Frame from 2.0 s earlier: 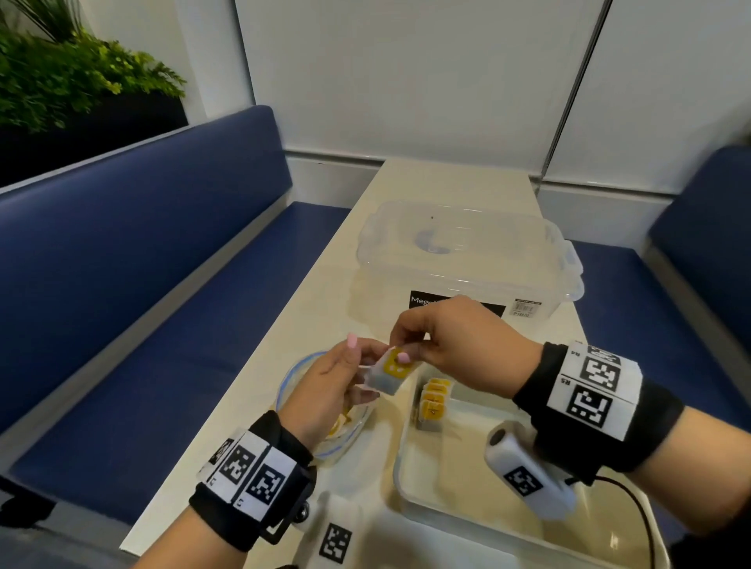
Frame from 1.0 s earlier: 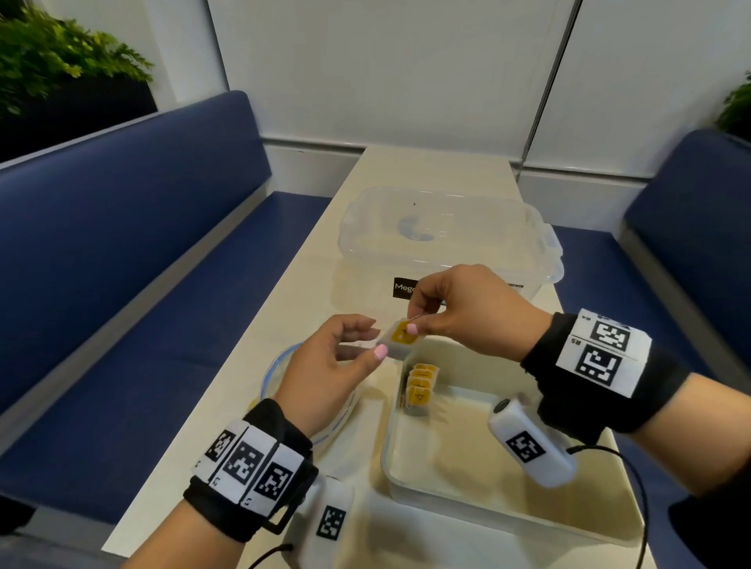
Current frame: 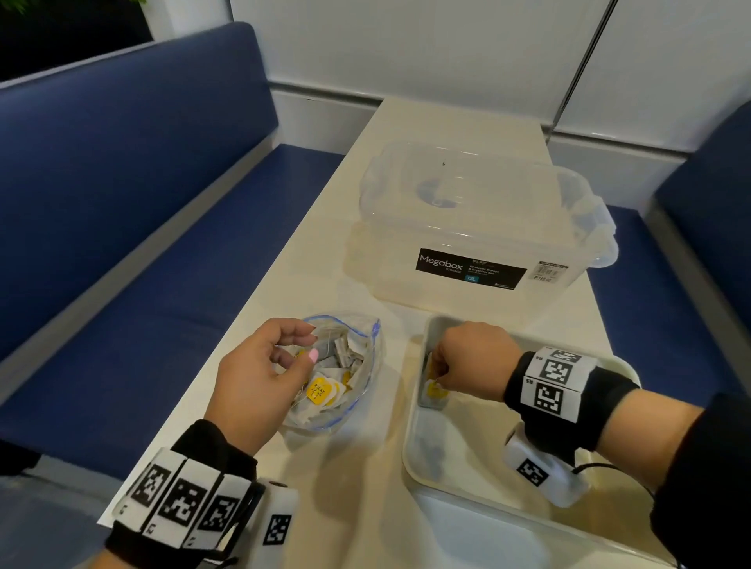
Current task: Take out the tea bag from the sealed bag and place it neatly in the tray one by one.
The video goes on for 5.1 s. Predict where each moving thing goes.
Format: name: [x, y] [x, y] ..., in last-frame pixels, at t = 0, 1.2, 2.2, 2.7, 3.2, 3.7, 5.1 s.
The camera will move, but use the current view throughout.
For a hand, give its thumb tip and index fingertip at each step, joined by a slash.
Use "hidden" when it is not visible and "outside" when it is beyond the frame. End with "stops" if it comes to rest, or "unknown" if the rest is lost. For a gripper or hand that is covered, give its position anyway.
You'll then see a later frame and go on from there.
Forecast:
tea bag with yellow tag: hidden hidden [396, 303] [409, 293] [424, 284] [433, 282] [437, 292]
left hand: [315, 349]/[315, 331] [317, 357]/[333, 351] [383, 327]/[380, 306] [375, 310]/[376, 290] [378, 292]/[378, 294] [392, 297]/[390, 298] [414, 302]/[402, 302]
right hand: [437, 373]/[431, 373] [448, 349]/[461, 351] [401, 294]/[414, 295] [391, 308]/[399, 293] [408, 299]/[416, 287] [414, 293]/[418, 283] [409, 306]/[395, 287]

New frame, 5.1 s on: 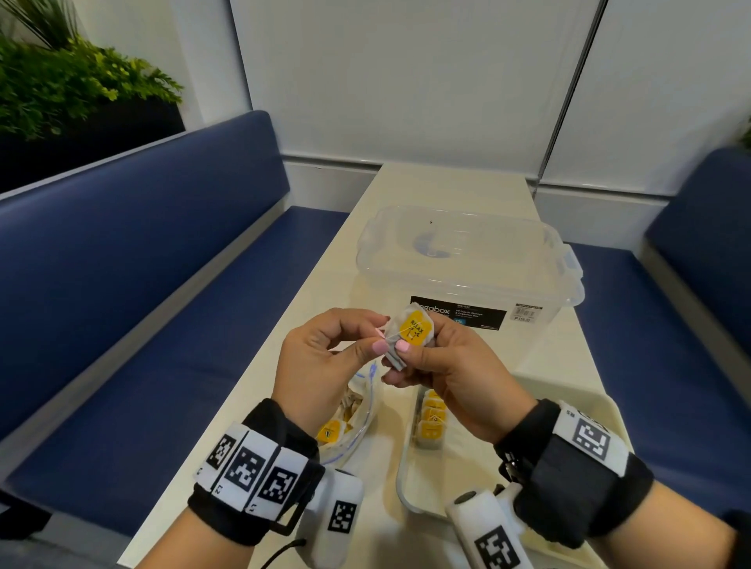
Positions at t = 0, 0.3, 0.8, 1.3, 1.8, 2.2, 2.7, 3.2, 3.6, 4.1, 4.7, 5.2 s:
tea bag with yellow tag: [410, 332] [413, 331] [411, 320] [410, 332] [438, 368] [438, 439] [426, 440] stops
tea bag with yellow tag: hidden hidden hidden hidden hidden hidden hidden hidden hidden [364, 391] [394, 365] [431, 371]
left hand: [392, 341]/[382, 341] [386, 336]/[379, 341] [405, 345]/[388, 338] [395, 334]/[395, 326] [390, 372]/[382, 343] [331, 399]/[322, 376] [323, 407]/[321, 391] [332, 408]/[353, 389] [343, 403]/[343, 412] [373, 368]/[374, 347] [396, 377]/[388, 366] [424, 377]/[423, 367]
right hand: [392, 345]/[382, 330] [397, 344]/[390, 330] [391, 336]/[393, 325] [411, 317]/[420, 322] [435, 360]/[440, 354] [437, 424]/[437, 421] [429, 423]/[428, 426] [441, 370]/[459, 378] [480, 365]/[492, 377] [369, 390]/[369, 366] [404, 345]/[410, 353] [438, 358]/[444, 356]

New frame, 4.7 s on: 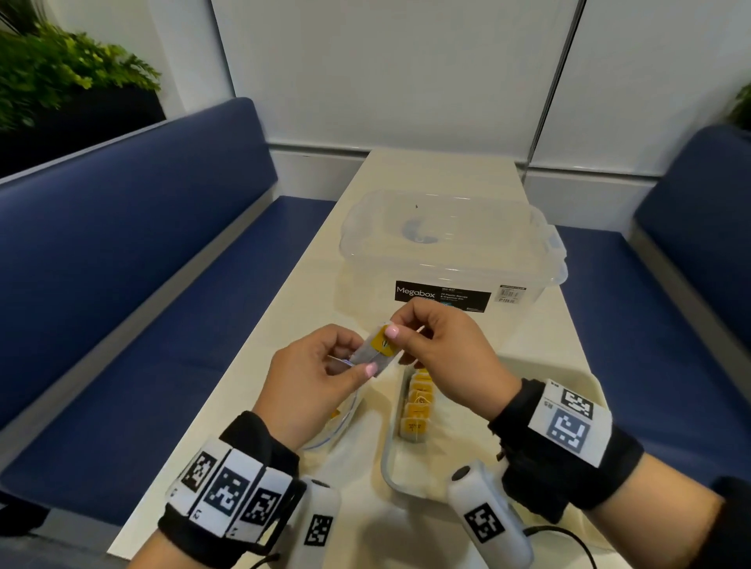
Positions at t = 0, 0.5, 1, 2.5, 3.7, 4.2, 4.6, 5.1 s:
tea bag with yellow tag: [375, 348] [412, 354] [470, 379] [453, 381] stops
tea bag with yellow tag: hidden hidden hidden hidden [365, 368] [397, 355] [420, 335] [411, 288]
left hand: [377, 360]/[369, 349] [405, 359]/[403, 350] [405, 440]/[409, 426] [306, 382]/[322, 369] [359, 358]/[376, 363] [405, 369]/[400, 362] [434, 332]/[425, 316] [411, 273]/[413, 274]
right hand: [384, 328]/[389, 336] [418, 340]/[423, 338] [478, 359]/[470, 364] [441, 339]/[448, 340] [372, 354]/[363, 344] [399, 336]/[393, 336] [414, 318]/[417, 314] [406, 365]/[418, 367]

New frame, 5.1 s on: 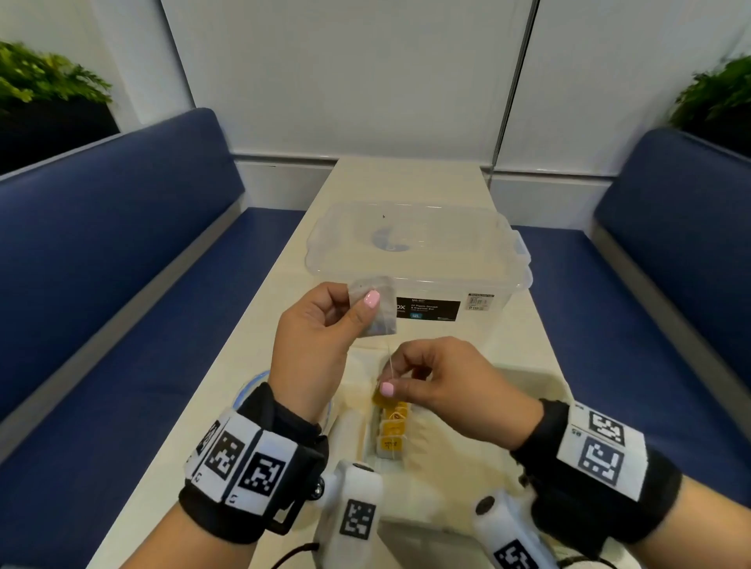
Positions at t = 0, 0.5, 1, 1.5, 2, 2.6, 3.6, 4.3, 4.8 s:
tea bag with yellow tag: [374, 307] [388, 323] [394, 357] [403, 362] [402, 357] [407, 356] [413, 353] [422, 391] [420, 396]
left hand: [374, 292]/[375, 293] [379, 299]/[393, 301] [394, 332]/[403, 334] [402, 339]/[406, 352] [392, 330]/[410, 345] [407, 336]/[414, 335] [424, 370]/[419, 352] [356, 385]/[352, 357] [352, 391]/[352, 357]
right hand: [375, 387]/[386, 390] [388, 375]/[400, 380] [411, 327]/[400, 320] [414, 330]/[423, 309] [414, 345]/[414, 310] [410, 327]/[418, 324] [417, 339]/[416, 335] [425, 387]/[423, 386] [424, 385]/[421, 387]

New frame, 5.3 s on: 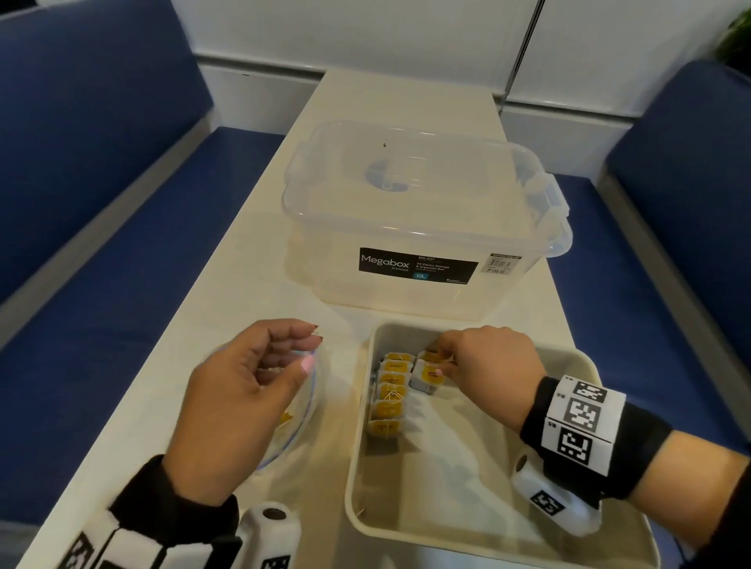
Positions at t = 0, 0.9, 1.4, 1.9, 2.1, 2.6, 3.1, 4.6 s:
tea bag with yellow tag: [427, 375] hidden hidden hidden hidden [436, 396] [436, 396] hidden
tea bag with yellow tag: hidden hidden [232, 394] [243, 337] [282, 333] [340, 324] [409, 344] [424, 392]
left hand: [311, 362]/[318, 336] [204, 423]/[208, 360] [203, 402]/[200, 362] [226, 326]/[257, 332] [269, 333]/[298, 326] [322, 309]/[334, 302] [401, 358]/[397, 342] [248, 382]/[266, 375]
right hand: [431, 355]/[430, 348] [228, 401]/[235, 394] [223, 372]/[227, 374] [247, 388]/[264, 371] [287, 321]/[280, 292] [335, 309]/[336, 311] [408, 333]/[409, 328] [403, 347]/[412, 341]

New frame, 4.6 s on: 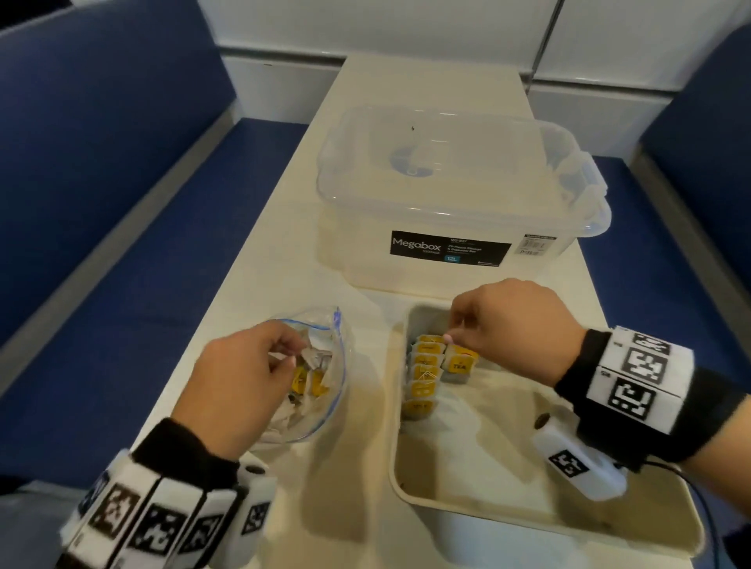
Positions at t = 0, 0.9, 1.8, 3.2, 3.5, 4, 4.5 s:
tea bag with yellow tag: hidden [307, 342] [323, 369] [374, 313] [371, 314] [385, 297] [472, 344]
left hand: [290, 358]/[308, 352] [295, 341]/[295, 349] [310, 338]/[344, 321] [348, 292]/[344, 295] [343, 280]/[354, 289] [379, 308]/[362, 306] [366, 321]/[366, 318]
right hand: [437, 327]/[446, 321] [401, 353]/[415, 352] [326, 338]/[316, 323] [382, 314]/[391, 315] [381, 320]/[388, 316] [400, 303]/[400, 279] [473, 335]/[471, 329]

